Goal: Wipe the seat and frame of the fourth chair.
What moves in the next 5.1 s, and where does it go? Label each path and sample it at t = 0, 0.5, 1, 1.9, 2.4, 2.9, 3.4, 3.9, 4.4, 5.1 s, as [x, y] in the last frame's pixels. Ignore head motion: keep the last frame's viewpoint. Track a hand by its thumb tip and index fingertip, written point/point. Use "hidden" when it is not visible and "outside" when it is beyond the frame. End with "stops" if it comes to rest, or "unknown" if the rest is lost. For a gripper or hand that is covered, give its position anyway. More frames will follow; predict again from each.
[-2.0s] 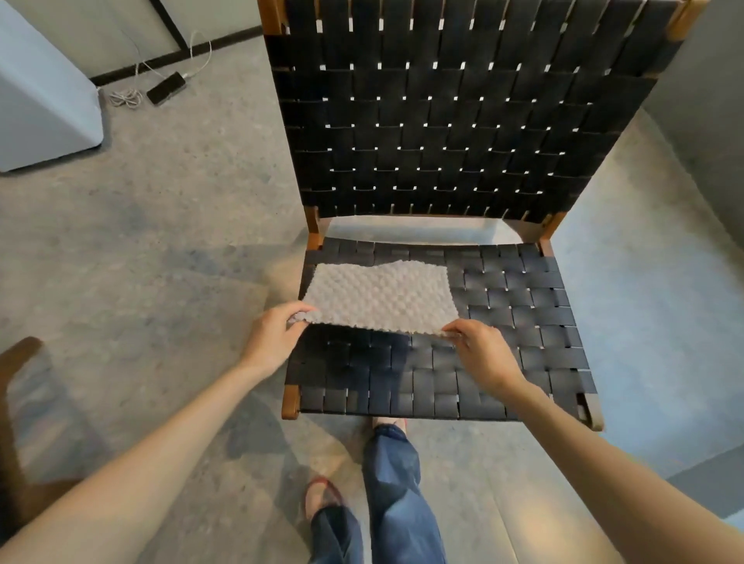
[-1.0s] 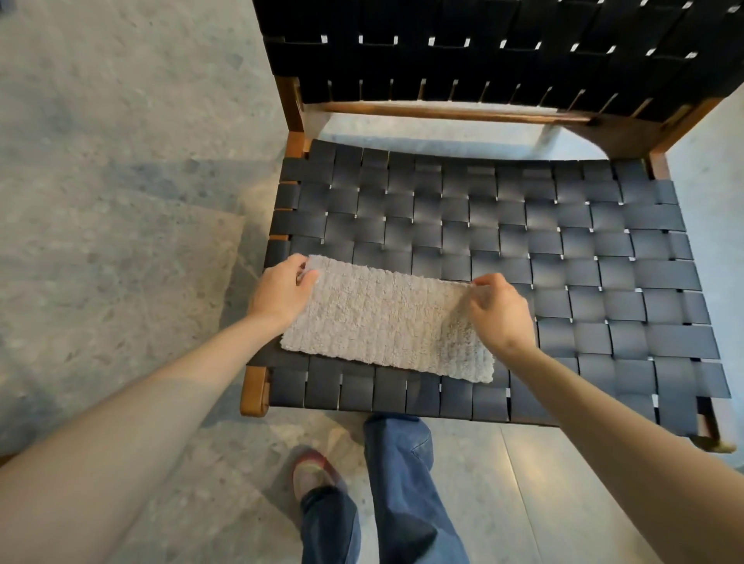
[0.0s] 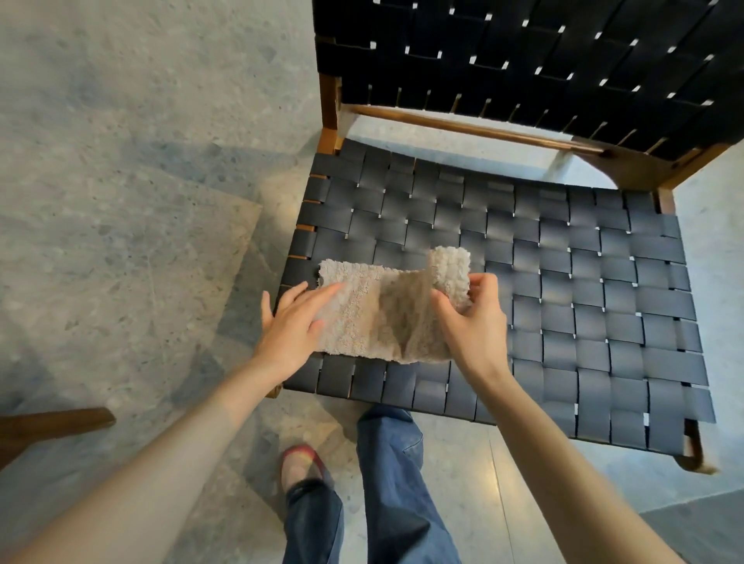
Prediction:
light gray cleaning cloth: [393, 309] [343, 307] [338, 273] [332, 166] [311, 266] [296, 370] [360, 309] [375, 199] [380, 172] [360, 300]
left hand: [315, 314]/[334, 275] [273, 319]/[270, 284] [270, 256]/[270, 231] [302, 207]/[304, 188] [283, 249]/[294, 232] [290, 273]/[299, 247] [315, 277]/[318, 246] [332, 234]/[328, 203] [332, 232]/[331, 200] [330, 242]/[331, 223]
right hand: [436, 287]/[457, 283] [343, 297]/[343, 264] [305, 283]/[318, 242] [328, 167]/[336, 141] [303, 275]/[306, 235] [287, 381]/[278, 343] [348, 314]/[357, 281] [362, 200]/[379, 175] [376, 167]/[389, 157] [364, 306]/[371, 307]

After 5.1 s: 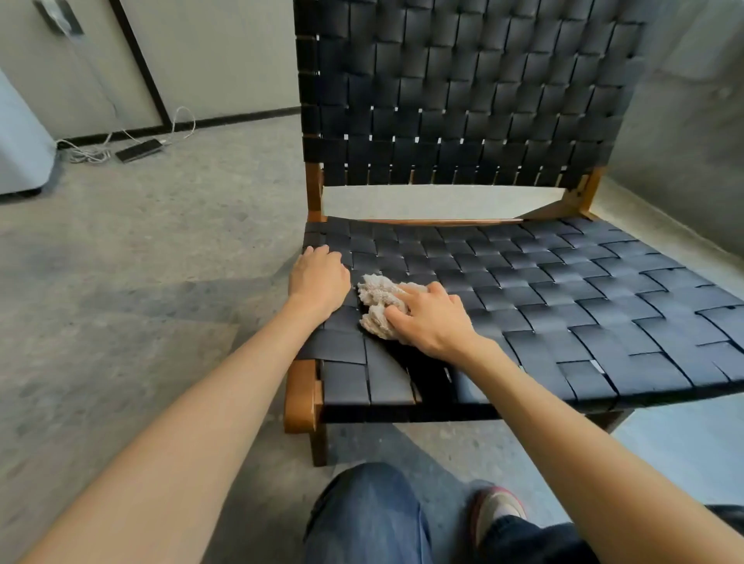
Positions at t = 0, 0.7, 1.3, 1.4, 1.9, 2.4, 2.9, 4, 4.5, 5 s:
light gray cleaning cloth: [386, 306] [395, 315] [399, 313] [402, 330] [425, 300] [405, 241] [410, 253] [470, 282] [442, 234] [468, 243]
left hand: [339, 261]/[334, 255] [355, 288]/[350, 259] [358, 295]/[354, 274] [359, 291]/[354, 273] [371, 284]/[370, 265] [384, 268]/[378, 245] [383, 268]/[379, 248] [439, 288]/[430, 267] [441, 272]/[430, 251] [443, 271]/[431, 252]
right hand: [393, 306]/[398, 316] [396, 315]/[397, 288] [396, 314]/[395, 290] [402, 331]/[398, 301] [422, 301]/[415, 278] [401, 238]/[406, 225] [408, 251]/[409, 236] [470, 283]/[461, 265] [440, 230]/[441, 217] [470, 243]/[472, 233]

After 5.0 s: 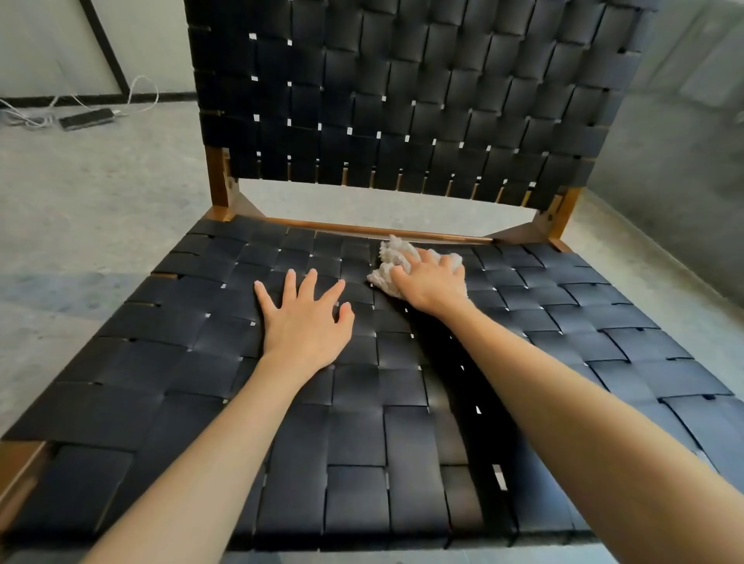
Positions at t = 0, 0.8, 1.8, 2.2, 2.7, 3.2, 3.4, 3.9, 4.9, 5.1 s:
light gray cleaning cloth: [400, 264] [494, 370] [473, 288] [572, 435] [562, 334] [512, 254] [526, 251] [617, 361] [148, 396] [201, 411]
left hand: [346, 300]/[342, 273] [434, 328]/[432, 301] [433, 335]/[430, 300] [441, 332]/[428, 300] [509, 330]/[485, 297] [503, 329]/[485, 294] [504, 328]/[485, 295] [506, 328]/[487, 299] [80, 354]/[114, 312] [112, 351]/[136, 313]
right hand: [399, 265]/[409, 252] [490, 376]/[476, 335] [475, 290]/[475, 275] [587, 447]/[548, 391] [557, 337]/[547, 308] [513, 248]/[518, 250] [532, 247]/[540, 249] [627, 367]/[613, 336] [98, 406]/[106, 346] [184, 427]/[192, 369]

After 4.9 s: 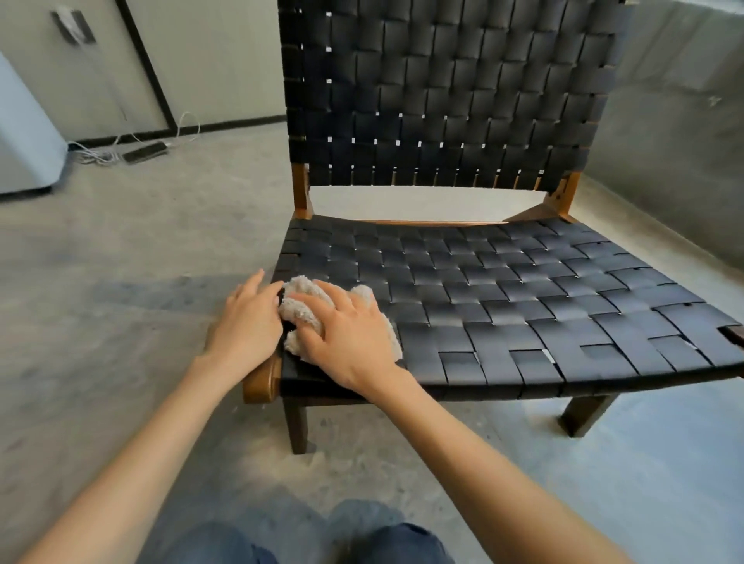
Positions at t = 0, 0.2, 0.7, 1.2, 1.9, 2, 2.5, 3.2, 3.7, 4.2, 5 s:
light gray cleaning cloth: [325, 316] [358, 324] [324, 313] [325, 282] [585, 289] [607, 287] [585, 261] [327, 263] [306, 265] [299, 247] [492, 250]
left hand: [273, 298]/[281, 274] [294, 294]/[295, 275] [278, 294]/[276, 276] [289, 298]/[292, 265] [467, 295]/[464, 278] [467, 293]/[462, 276] [459, 294]/[458, 276] [319, 299]/[286, 271] [317, 303]/[276, 268] [317, 302]/[282, 264] [440, 273]/[433, 255]
right hand: [304, 320]/[294, 289] [354, 330]/[344, 302] [322, 311]/[315, 289] [322, 280]/[321, 278] [583, 289]/[585, 286] [605, 287]/[608, 282] [585, 253]/[587, 257] [319, 253]/[324, 250] [300, 261]/[306, 248] [292, 244]/[298, 232] [489, 248]/[496, 249]

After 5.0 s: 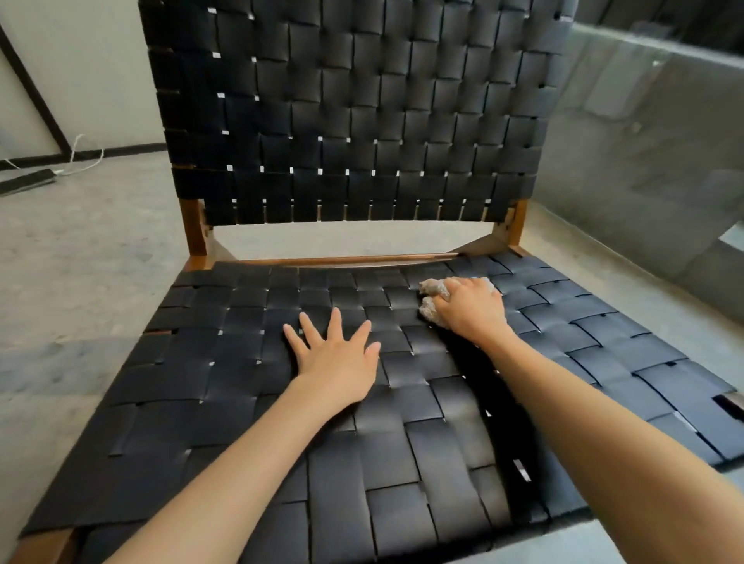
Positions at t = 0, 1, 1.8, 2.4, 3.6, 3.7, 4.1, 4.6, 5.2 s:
light gray cleaning cloth: [439, 297] [420, 266] [209, 292] [122, 445] outside outside outside [388, 525] [620, 466]
left hand: [374, 339]/[366, 313] [334, 299]/[339, 278] [195, 337]/[176, 303] [61, 486]/[76, 427] outside outside [35, 502]/[92, 438] [256, 530]/[270, 458] [555, 458]/[522, 404]
right hand: [436, 295]/[444, 294] [413, 251]/[411, 255] [200, 285]/[203, 279] [96, 433]/[105, 419] outside outside outside/[101, 510] outside/[384, 464] [600, 502]/[616, 426]

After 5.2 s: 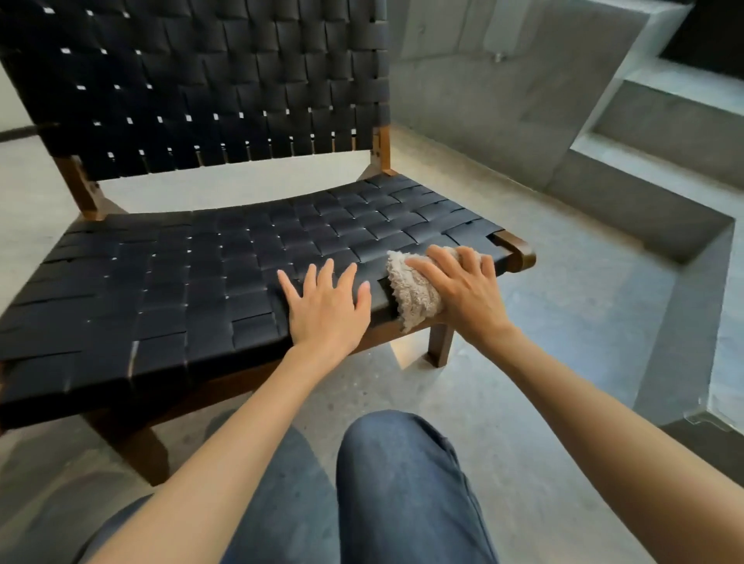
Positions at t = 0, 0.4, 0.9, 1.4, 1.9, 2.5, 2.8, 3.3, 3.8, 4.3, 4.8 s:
light gray cleaning cloth: [420, 287] [525, 238] [516, 239] [521, 254] [422, 350] [286, 433] [196, 466] [119, 551] [99, 533] [97, 421] [94, 392]
left hand: [363, 282]/[351, 260] [402, 280]/[395, 253] [413, 274]/[407, 249] [421, 289]/[413, 265] [390, 357]/[412, 343] [272, 432]/[259, 416] [177, 457]/[177, 455] [114, 545]/[80, 511] [9, 526]/outside outside [73, 386]/[18, 360]
right hand: [412, 315]/[413, 260] [479, 280]/[537, 207] [509, 232]/[516, 233] [518, 257]/[528, 244] [413, 356]/[412, 326] [279, 421]/[266, 401] [194, 509]/[197, 456] [135, 531]/[122, 525] [166, 466]/[156, 459] [128, 386]/[120, 390] [97, 376]/[93, 376]

